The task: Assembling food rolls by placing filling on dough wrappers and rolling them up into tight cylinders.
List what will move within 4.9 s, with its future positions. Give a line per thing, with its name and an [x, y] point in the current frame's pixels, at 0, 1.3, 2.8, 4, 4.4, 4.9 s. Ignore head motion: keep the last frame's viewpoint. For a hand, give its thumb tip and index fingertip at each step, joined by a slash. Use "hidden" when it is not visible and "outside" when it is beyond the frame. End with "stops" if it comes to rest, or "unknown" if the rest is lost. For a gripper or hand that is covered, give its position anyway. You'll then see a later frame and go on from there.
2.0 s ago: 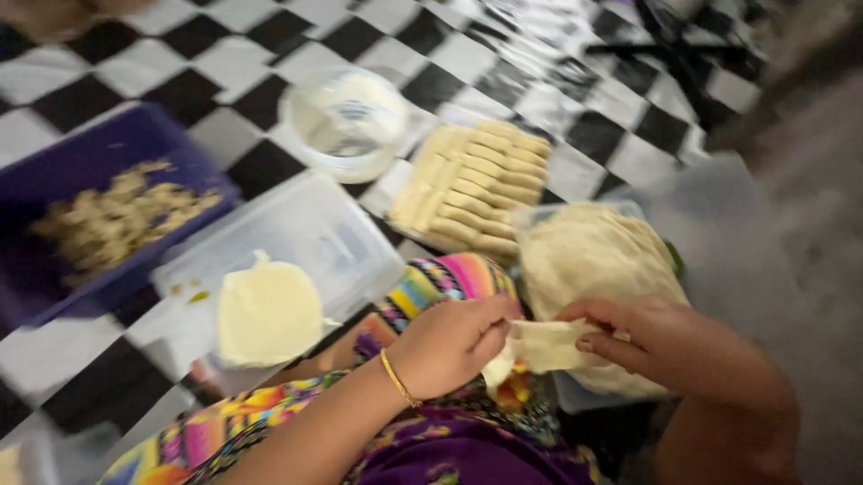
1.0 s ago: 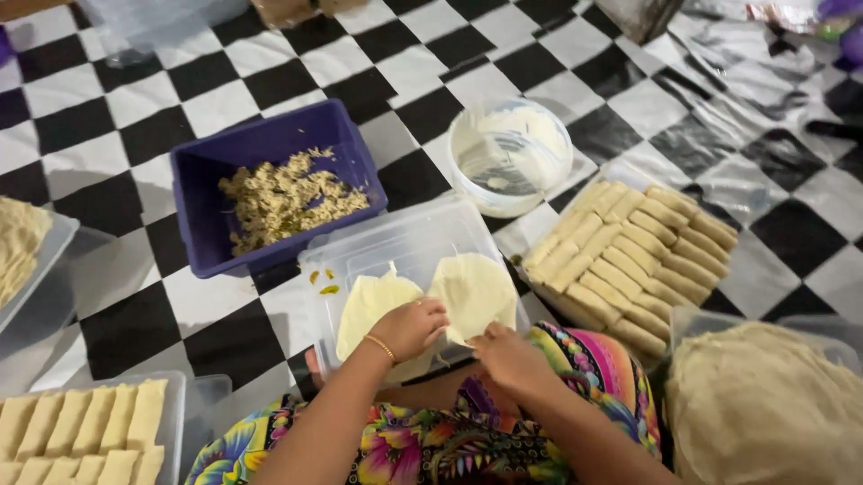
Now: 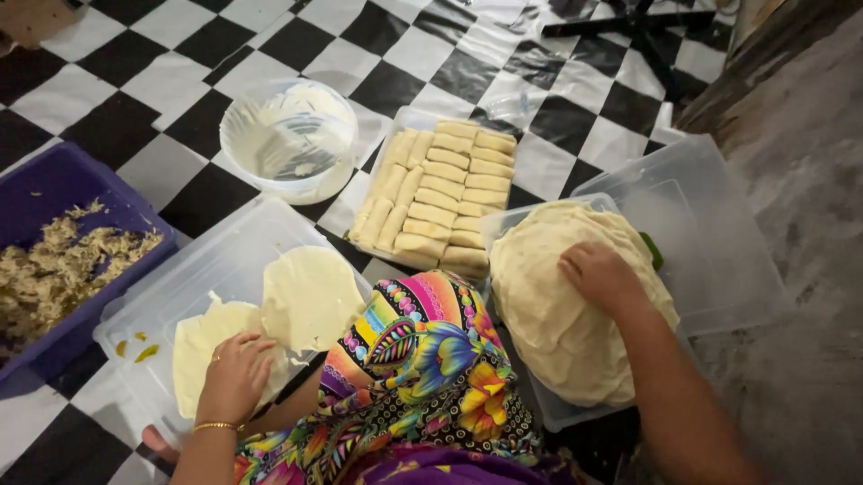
round dough wrapper: hidden [580, 267] [534, 297] [210, 281] [204, 285] [204, 285]
left hand: [268, 362]/[271, 346] [260, 369]/[263, 359] [515, 311]/[510, 304] [213, 325]/[211, 325] [186, 343]/[176, 322] [134, 372]/[108, 367]
right hand: [563, 264]/[567, 260] [597, 286]/[601, 279] [567, 350]/[552, 323] [260, 311]/[250, 306] [300, 267]/[297, 257] [162, 243]/[152, 235]

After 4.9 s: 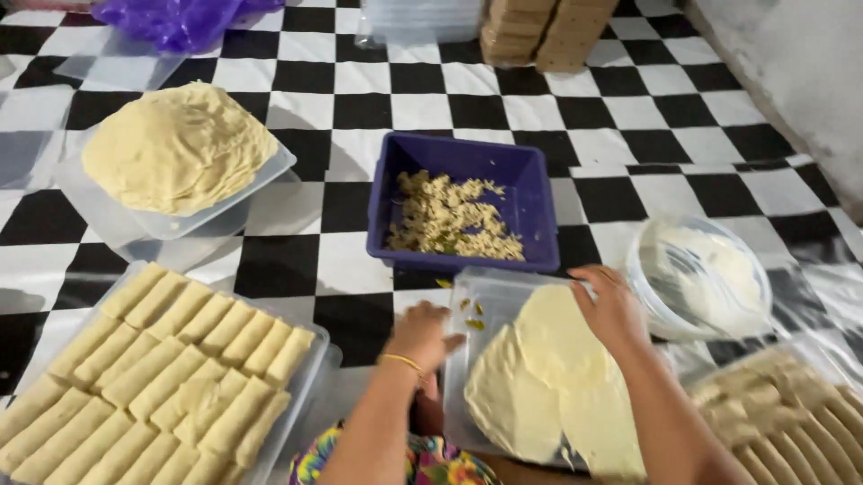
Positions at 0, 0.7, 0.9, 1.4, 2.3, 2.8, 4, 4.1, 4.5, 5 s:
clump of shredded filling: hidden [469, 206] [497, 195] [577, 303] [559, 328] [559, 328] [564, 339] [561, 339] [542, 338] [542, 338]
left hand: [462, 340]/[446, 314] [490, 371]/[478, 336] [486, 365]/[472, 338] [472, 341]/[461, 320] [510, 387]/[504, 376] [508, 379]/[503, 376] [555, 339]/[540, 322] [549, 317]/[537, 307] [469, 360]/[463, 357] [490, 372]/[486, 379]
right hand: [574, 288]/[573, 276] [472, 215]/[469, 205] [496, 203]/[498, 208] [566, 309]/[571, 293] [515, 397]/[515, 379] [599, 396]/[596, 382] [587, 341]/[587, 321] [590, 341]/[590, 324] [573, 236]/[572, 225] [508, 392]/[513, 385]

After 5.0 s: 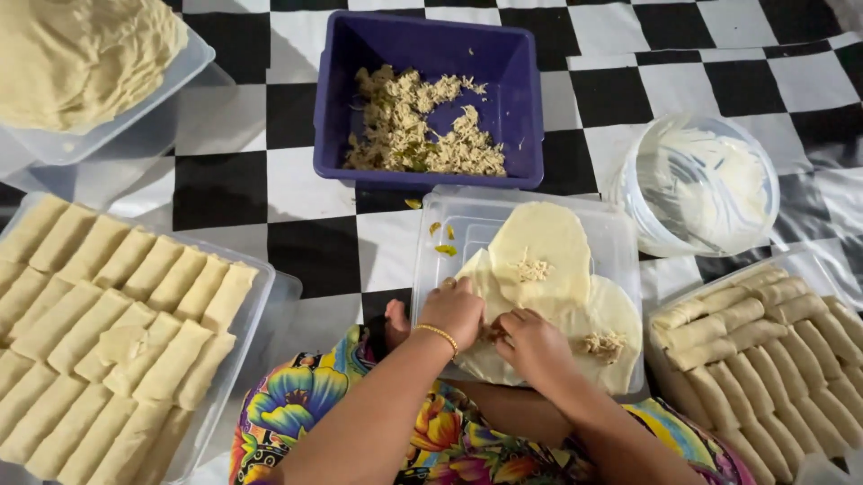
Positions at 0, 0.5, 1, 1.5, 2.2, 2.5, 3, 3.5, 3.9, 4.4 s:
clump of shredded filling: [531, 269] [535, 277] [546, 280] [547, 279] [550, 288] stops
small pinch of shredded filling: hidden hidden hidden hidden hidden hidden [473, 137] [524, 204] [507, 337] [585, 329]
left hand: [479, 318]/[475, 324] [507, 327]/[491, 306] [539, 286]/[529, 280] [530, 274]/[527, 263] [464, 304]/[460, 277] [508, 344]/[491, 318] [502, 327]/[501, 316] [469, 291]/[461, 275] [501, 334]/[501, 327] [497, 337]/[489, 335]
right hand: [498, 338]/[504, 330] [554, 295]/[546, 272] [554, 289]/[563, 282] [574, 284]/[570, 274] [609, 328]/[603, 306] [519, 188]/[517, 175] [472, 142]/[467, 142] [534, 209]/[534, 202] [512, 348]/[511, 330] [585, 344]/[584, 322]

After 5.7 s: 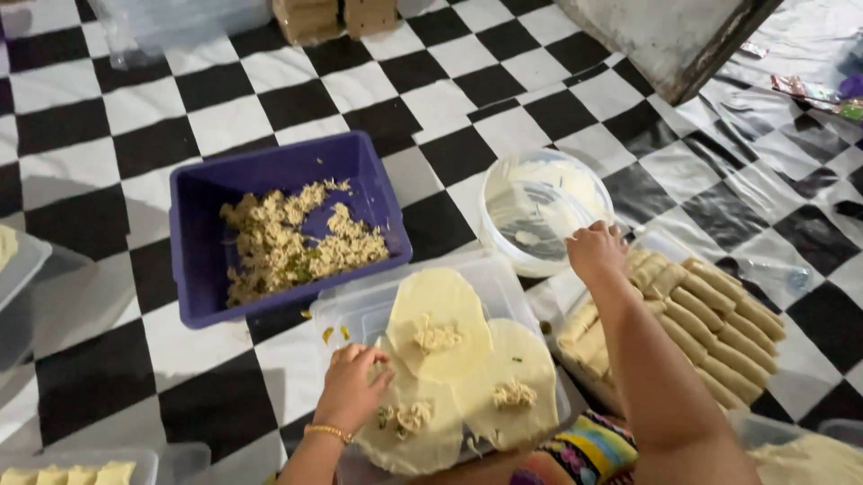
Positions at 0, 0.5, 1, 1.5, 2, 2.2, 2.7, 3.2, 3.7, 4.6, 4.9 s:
clear round plastic bowl of white sauce: [546, 212] [546, 212] [546, 212] [546, 212] [546, 212] [546, 212] [548, 204] [577, 190] [489, 361] outside outside
metal spoon: [546, 241] [552, 243] [559, 240] [534, 229] [545, 240] [551, 240] [567, 241] [590, 240] [552, 318] outside outside
left hand: [388, 375]/[385, 364] [386, 369]/[384, 358] [386, 369]/[382, 360] [384, 371]/[379, 364] [377, 370]/[375, 362] [379, 370]/[374, 363] [372, 365]/[367, 355] [374, 360]/[370, 348] [359, 426]/[334, 357] outside outside
right hand: [570, 242]/[576, 241] [574, 246]/[591, 242] [589, 232]/[606, 228] [561, 240]/[548, 238] [575, 238]/[577, 238] [578, 257]/[584, 258] [596, 233]/[609, 231] [623, 228]/[621, 234] [603, 314]/[603, 311] outside outside

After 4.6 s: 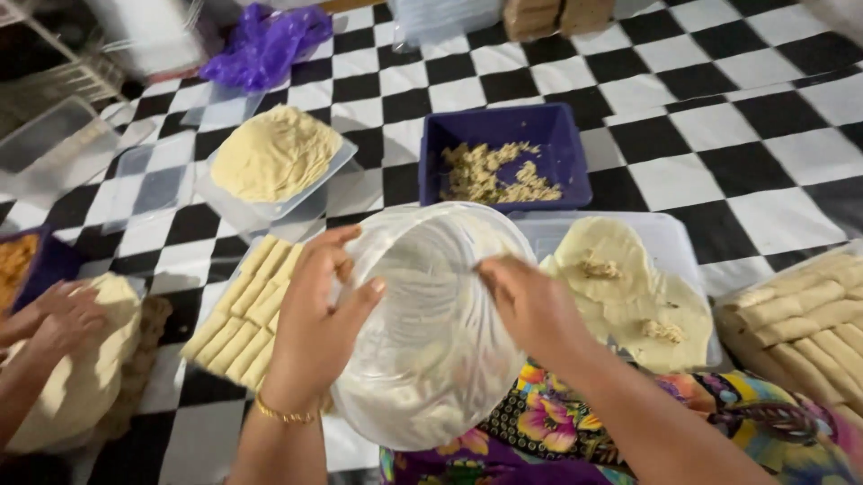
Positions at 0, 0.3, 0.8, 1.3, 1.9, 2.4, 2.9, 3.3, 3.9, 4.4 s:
clear round plastic bowl of white sauce: [431, 323] [430, 337] [434, 324] [441, 330] [441, 331] [448, 325] [467, 315] [474, 314] [469, 313] [463, 307]
metal spoon: [469, 272] [405, 359] hidden hidden hidden hidden [435, 366] hidden hidden hidden
left hand: [383, 280]/[356, 283] [400, 284]/[371, 289] [421, 275]/[394, 278] [444, 276]/[418, 275] [442, 289]/[418, 286] [467, 287]/[441, 284] [445, 288]/[422, 286] [452, 312]/[423, 307] [455, 315]/[429, 313] [464, 317]/[436, 316]
right hand: [493, 284]/[473, 265] [435, 345]/[423, 347] [486, 292]/[459, 263] [479, 357]/[445, 362] [467, 339]/[440, 339] [496, 356]/[498, 343] [463, 363]/[454, 367] [432, 364]/[445, 375] [442, 373]/[465, 388] [457, 379]/[470, 394]

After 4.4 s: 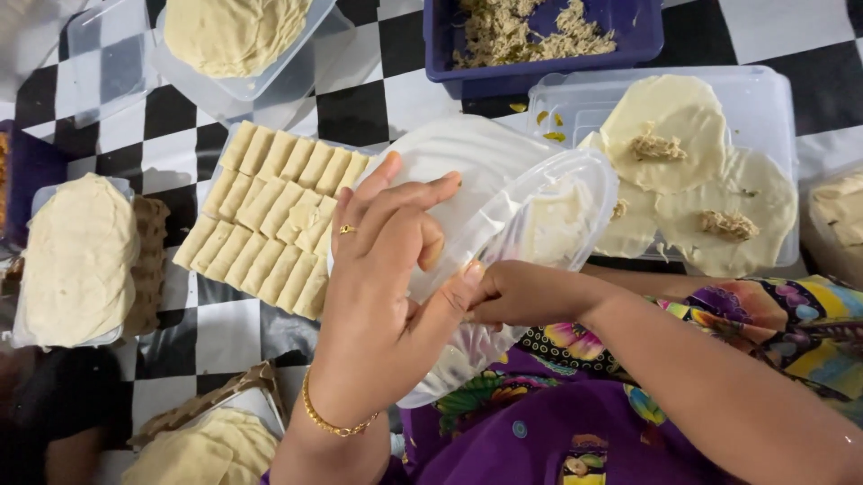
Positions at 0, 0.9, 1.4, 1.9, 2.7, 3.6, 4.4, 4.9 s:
clear round plastic bowl of white sauce: [475, 256] [479, 249] [474, 259] [474, 266] [456, 252] [432, 254] [373, 303] [416, 291]
metal spoon: hidden [511, 310] [540, 294] [508, 393] [716, 159] [745, 169] hidden hidden
left hand: [476, 274]/[433, 278] [494, 225]/[452, 231] [504, 214]/[470, 216] [518, 207]/[487, 166] [413, 192]/[383, 212] [341, 224]/[324, 211] [349, 237]/[328, 225] [471, 179]/[448, 169]
right hand: [475, 318]/[490, 332] [562, 336]/[538, 316] [605, 321]/[566, 300] [569, 400]/[539, 394] [744, 191]/[734, 170] [775, 211]/[765, 182] [394, 347]/[361, 313] [459, 294]/[430, 288]

